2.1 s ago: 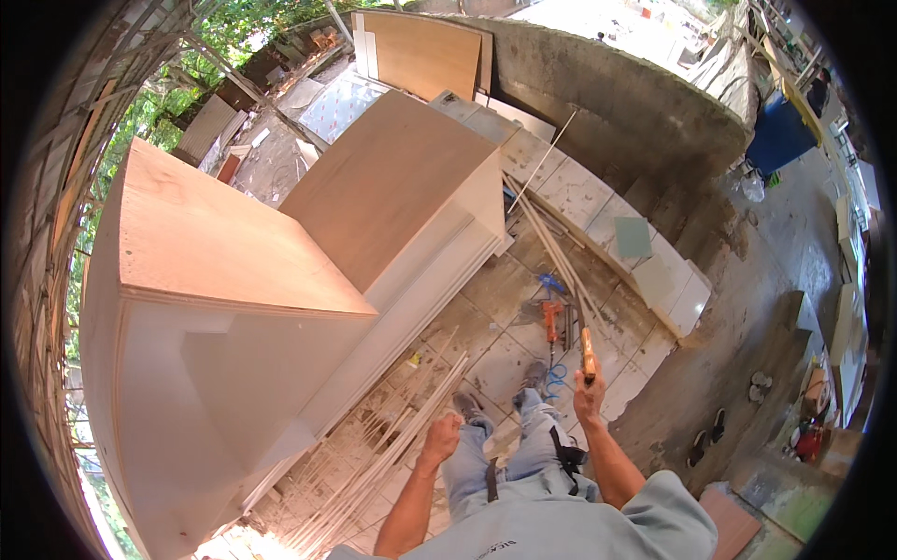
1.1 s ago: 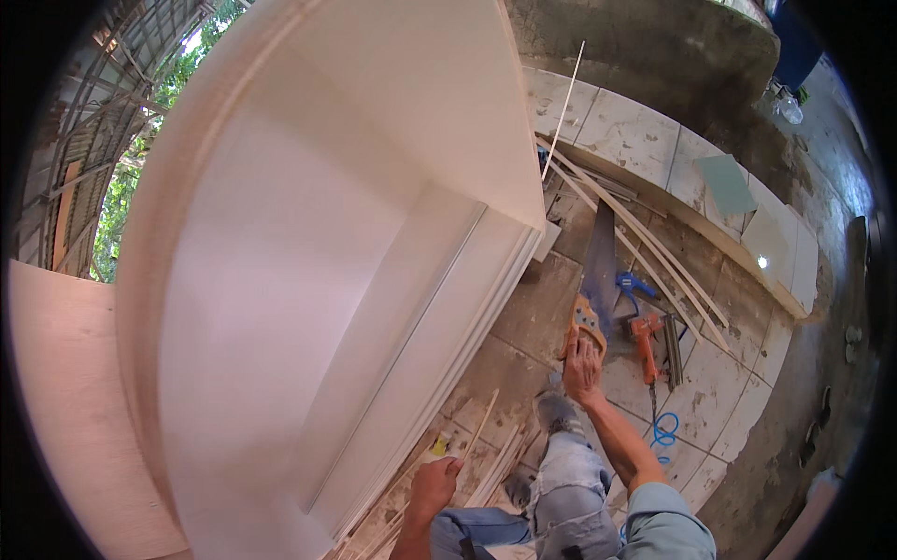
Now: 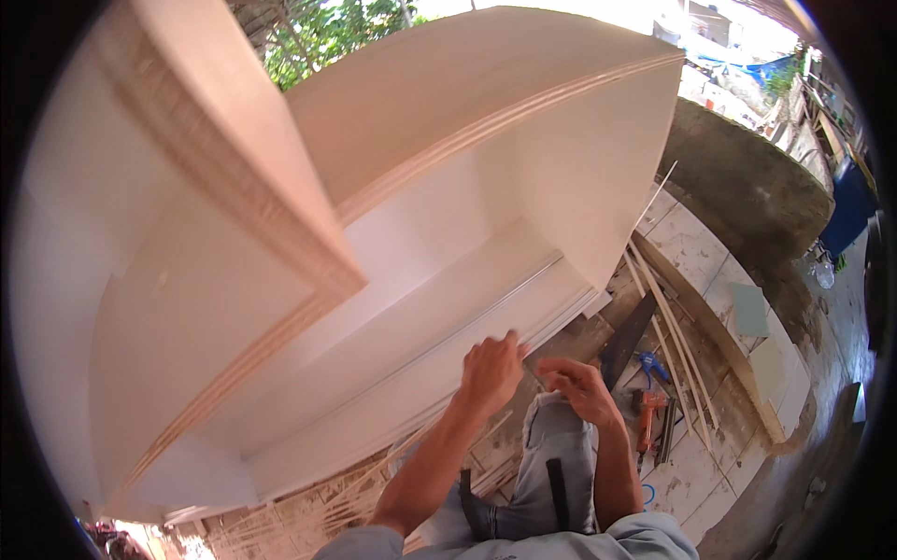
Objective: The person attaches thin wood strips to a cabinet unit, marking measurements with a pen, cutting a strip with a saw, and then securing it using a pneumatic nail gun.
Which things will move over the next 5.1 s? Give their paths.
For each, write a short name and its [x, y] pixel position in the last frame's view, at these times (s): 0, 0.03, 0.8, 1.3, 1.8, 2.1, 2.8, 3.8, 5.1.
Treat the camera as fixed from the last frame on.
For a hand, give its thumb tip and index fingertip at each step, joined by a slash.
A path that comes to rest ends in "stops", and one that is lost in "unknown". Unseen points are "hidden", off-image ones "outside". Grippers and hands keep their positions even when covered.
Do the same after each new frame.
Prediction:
long thin wood strip: [446, 412] [447, 407] [423, 386] [373, 353] [382, 248] [375, 218] [365, 210] [351, 247] [183, 294]
left hand: [525, 344]/[510, 345] [527, 341]/[513, 341] [355, 468]/[371, 451] [195, 480]/[191, 462] [148, 457]/[142, 442] [139, 450]/[134, 432] [141, 441]/[139, 425] [157, 423]/[150, 406] [110, 461]/[103, 453]
right hand: [550, 377]/[541, 367] [538, 385]/[529, 375] [570, 275]/[552, 276] [617, 191]/[602, 183] [649, 114]/[632, 95] [645, 80]/[629, 72] [651, 66]/[648, 56] [609, 89]/[624, 77] [638, 53]/[647, 48]

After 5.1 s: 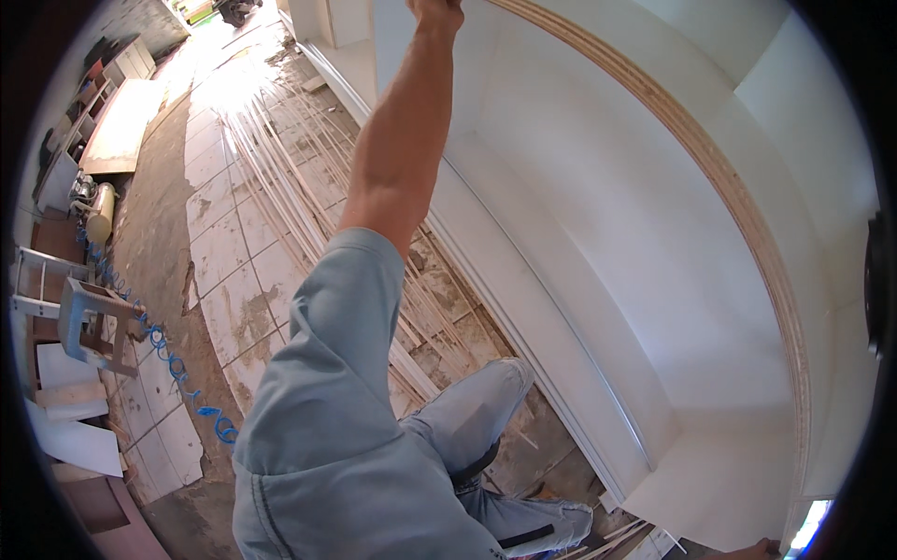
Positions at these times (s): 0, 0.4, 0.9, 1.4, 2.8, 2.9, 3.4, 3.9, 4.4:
long thin wood strip: [720, 179] [737, 220] [721, 202] [725, 222] [790, 367] [786, 375] [789, 470] [796, 480] [797, 489]
left hand: outside outside outside outside [507, 36]/[510, 43] [528, 67]/[525, 72] [749, 537]/[765, 545] [792, 498]/[789, 524] [794, 495]/[789, 525]
right hand: [780, 524]/[781, 530] [776, 541]/[777, 546] [775, 545]/[775, 551] [770, 549]/[769, 555] [788, 531]/[791, 524] [787, 533]/[790, 526] [785, 533]/[787, 525] [786, 532]/[789, 519] [784, 538]/[790, 527]

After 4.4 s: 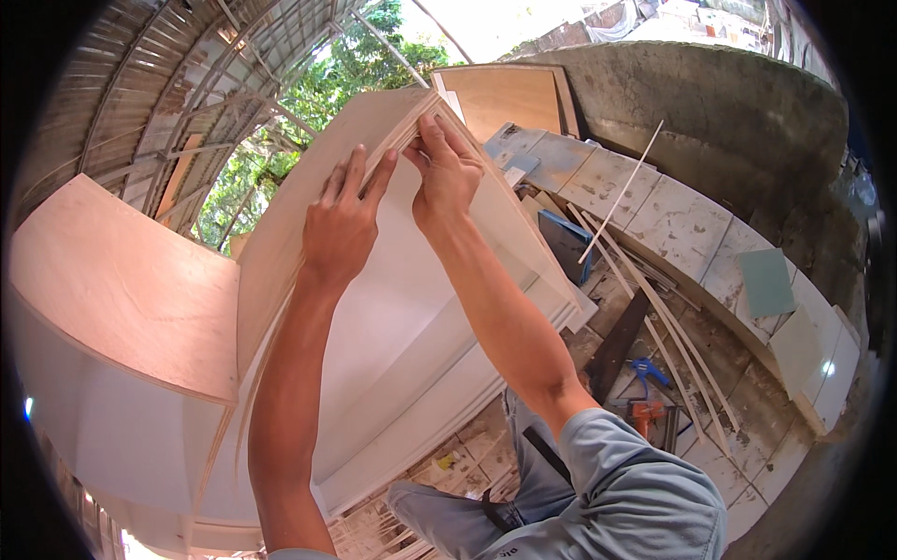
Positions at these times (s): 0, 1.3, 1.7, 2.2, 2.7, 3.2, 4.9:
long thin wood strip: [292, 290] [291, 285] [291, 280] [291, 282] [292, 283] [284, 293] [280, 263]
orange pneumatic nail gun: [652, 419] [652, 419] [652, 419] [652, 419] [652, 419] [652, 419] [691, 316]
left hand: [357, 197]/[395, 150] [364, 183]/[407, 132] [366, 183]/[408, 132] [366, 182]/[409, 131] [365, 181]/[408, 131] [354, 179]/[402, 130] [361, 171]/[405, 126]
right hand: [429, 118]/[422, 115] [430, 116]/[419, 116] [432, 115]/[419, 118] [429, 115]/[422, 114] [428, 116]/[419, 117] [421, 134]/[414, 135] [709, 332]/[686, 300]

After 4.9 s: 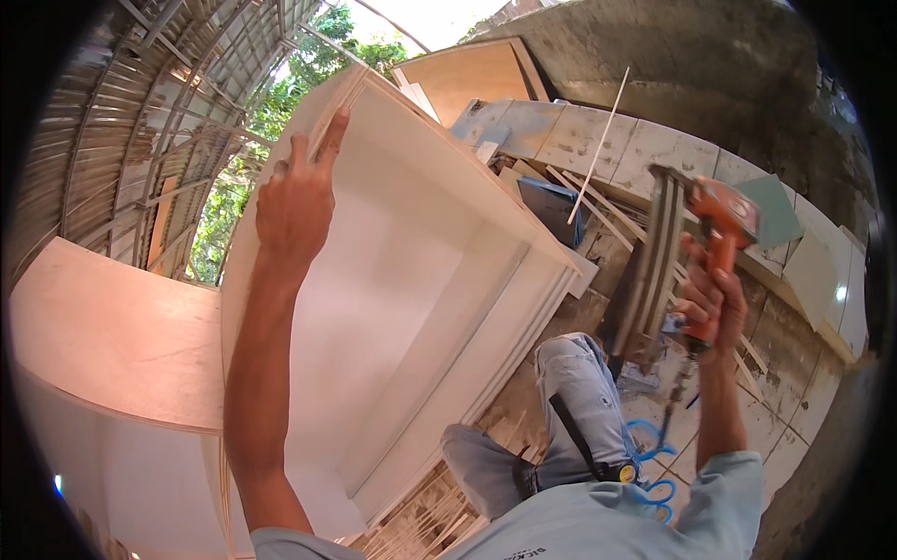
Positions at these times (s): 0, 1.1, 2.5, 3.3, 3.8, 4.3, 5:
long thin wood strip: [249, 273] [255, 258] [255, 262] [254, 265] [255, 262] [256, 270] [252, 310]
orange pneumatic nail gun: [694, 252] [412, 199] [409, 203] [408, 201] [410, 201] [468, 254] [514, 326]
left hand: [314, 166]/[345, 111] [308, 180]/[340, 112] [306, 177]/[339, 112] [304, 177]/[339, 111] [306, 176]/[340, 112] [313, 167]/[345, 111] [276, 226]/[310, 163]
right hand: [717, 267]/[686, 236] [449, 186]/[413, 168] [446, 187]/[413, 169] [445, 183]/[416, 165] [446, 183]/[417, 165] [492, 250]/[462, 238] [526, 321]/[525, 323]

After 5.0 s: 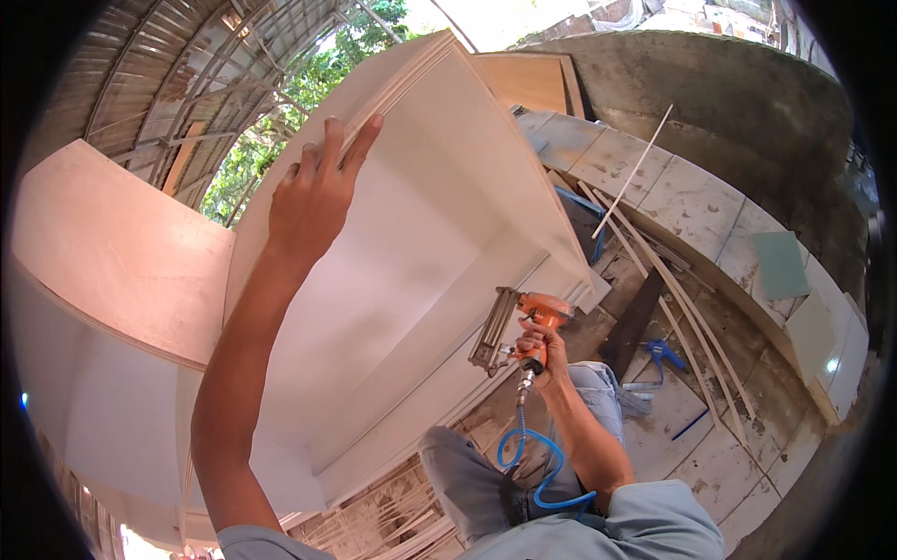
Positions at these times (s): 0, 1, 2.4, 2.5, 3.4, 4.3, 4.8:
long thin wood strip: [276, 249] [252, 300] stops
orange pneumatic nail gun: [526, 325] [518, 334] [391, 290] [391, 289] [385, 288] [380, 289] [416, 319]
left hand: [320, 172]/[376, 115] [265, 274]/[282, 241] stops
right hand: [537, 323]/[535, 325] [527, 331]/[514, 325] [421, 277]/[392, 261] [421, 278]/[390, 261] [414, 276]/[383, 261] [410, 281]/[380, 264] [440, 312]/[414, 299]

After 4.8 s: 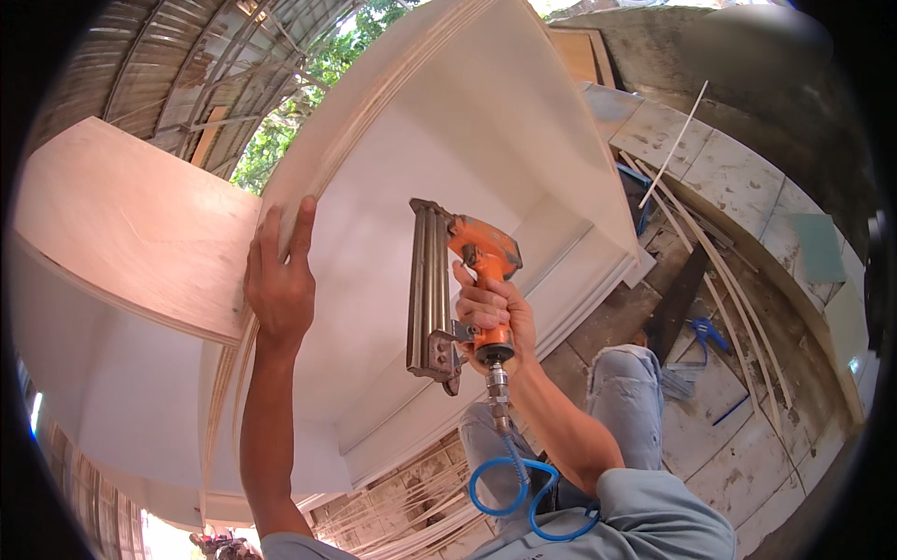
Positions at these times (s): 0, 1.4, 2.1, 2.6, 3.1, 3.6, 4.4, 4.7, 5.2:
long thin wood strip: [280, 266] [260, 298] [262, 294] [263, 294] [264, 291] stops
orange pneumatic nail gun: [465, 284] [451, 348] [376, 343] [368, 346] [358, 344] stops
left hand: [292, 238]/[309, 197] [260, 315]/[256, 303] [260, 319]/[259, 302] [260, 318]/[260, 301] [264, 318]/[261, 303] stops
right hand: [492, 276]/[464, 261] [475, 345]/[449, 336] [408, 335]/[365, 323] [398, 335]/[359, 324] [391, 332]/[345, 322] [387, 334]/[344, 324] [380, 335]/[347, 327] [384, 335]/[341, 323] [384, 332]/[341, 323]

